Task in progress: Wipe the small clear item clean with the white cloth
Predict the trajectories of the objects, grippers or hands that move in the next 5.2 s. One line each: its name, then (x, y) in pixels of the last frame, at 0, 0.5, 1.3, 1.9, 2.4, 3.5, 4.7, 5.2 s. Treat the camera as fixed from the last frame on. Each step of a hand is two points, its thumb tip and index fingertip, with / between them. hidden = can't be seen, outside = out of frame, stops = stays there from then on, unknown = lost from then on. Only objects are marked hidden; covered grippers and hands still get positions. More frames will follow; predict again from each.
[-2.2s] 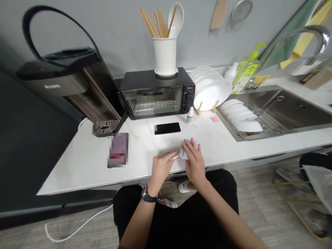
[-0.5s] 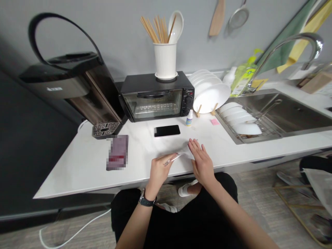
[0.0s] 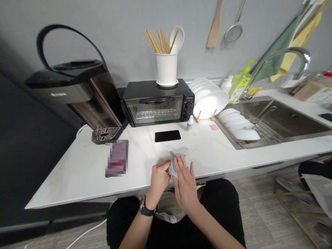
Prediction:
white cloth: (175, 161) (181, 159) (171, 162) (184, 157) (174, 160) (185, 157) (187, 154) (170, 160)
clear plastic phone case: (186, 153) (170, 164) (172, 164) (173, 164) hidden (172, 164) (175, 163) (183, 153)
left hand: (170, 166)/(177, 172) (171, 164)/(175, 169) (166, 168)/(170, 174) (172, 165)/(178, 166) (170, 165)/(171, 174) (173, 163)/(176, 168) (176, 163)/(180, 161) (169, 167)/(172, 173)
right hand: (176, 177)/(175, 159) (193, 165)/(182, 153) (183, 174)/(168, 166) (183, 170)/(185, 154) (188, 168)/(174, 161) (191, 162)/(181, 151) (192, 162)/(191, 146) (173, 175)/(168, 159)

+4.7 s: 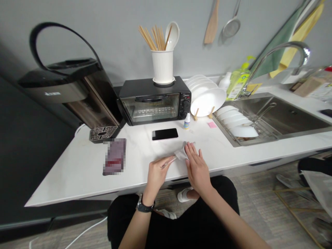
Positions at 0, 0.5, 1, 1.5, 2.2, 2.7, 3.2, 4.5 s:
white cloth: (184, 152) (166, 158) (181, 156) (175, 155) (183, 151) (167, 158) (185, 153) (165, 159)
clear plastic phone case: (171, 160) (180, 151) (169, 162) (168, 163) (172, 159) (181, 152) (174, 160) (180, 153)
left hand: (173, 160)/(177, 159) (165, 165)/(169, 171) (172, 160)/(174, 165) (167, 164)/(172, 169) (172, 160)/(177, 159) (165, 164)/(168, 171) (173, 161)/(177, 159) (168, 164)/(167, 175)
right hand: (188, 159)/(186, 144) (169, 173)/(164, 156) (189, 158)/(176, 151) (176, 169)/(175, 153) (190, 155)/(184, 141) (171, 173)/(157, 164) (190, 159)/(189, 143) (168, 177)/(152, 166)

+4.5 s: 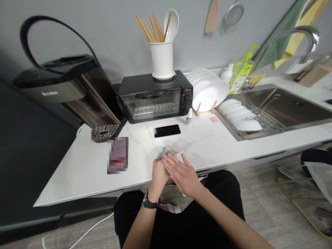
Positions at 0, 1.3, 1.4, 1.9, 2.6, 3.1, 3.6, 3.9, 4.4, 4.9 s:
white cloth: (169, 156) (183, 148) (170, 158) (203, 137) (208, 139) (174, 156) (174, 160) (191, 149) (182, 160) (181, 157)
clear plastic phone case: (183, 149) (174, 157) (183, 151) (180, 152) (182, 149) (181, 153) (179, 157) (178, 159) hidden hidden
left hand: (172, 161)/(171, 171) (175, 156)/(179, 159) (171, 158)/(173, 167) (176, 155)/(177, 154) (180, 148)/(181, 148) (176, 158)/(173, 169) (178, 161)/(180, 171) (179, 158)/(185, 157) (172, 164)/(179, 166) (175, 162)/(182, 169)
right hand: (172, 174)/(156, 164) (187, 157)/(183, 141) (174, 169)/(167, 153) (201, 143)/(197, 150) (217, 145)/(208, 152) (180, 168)/(174, 165) (177, 178)/(164, 167) (191, 164)/(189, 150) (188, 178)/(176, 169) (186, 179)/(184, 166)

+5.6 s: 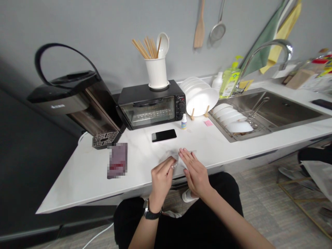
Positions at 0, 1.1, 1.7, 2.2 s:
white cloth: (181, 160) (172, 160) (175, 161) (178, 157)
left hand: (170, 164)/(178, 164) (168, 164)/(173, 173) (165, 164)/(172, 170) (167, 163)/(175, 165)
right hand: (185, 169)/(180, 154) (175, 177)/(170, 161) (178, 176)/(171, 164) (181, 169)/(175, 154)

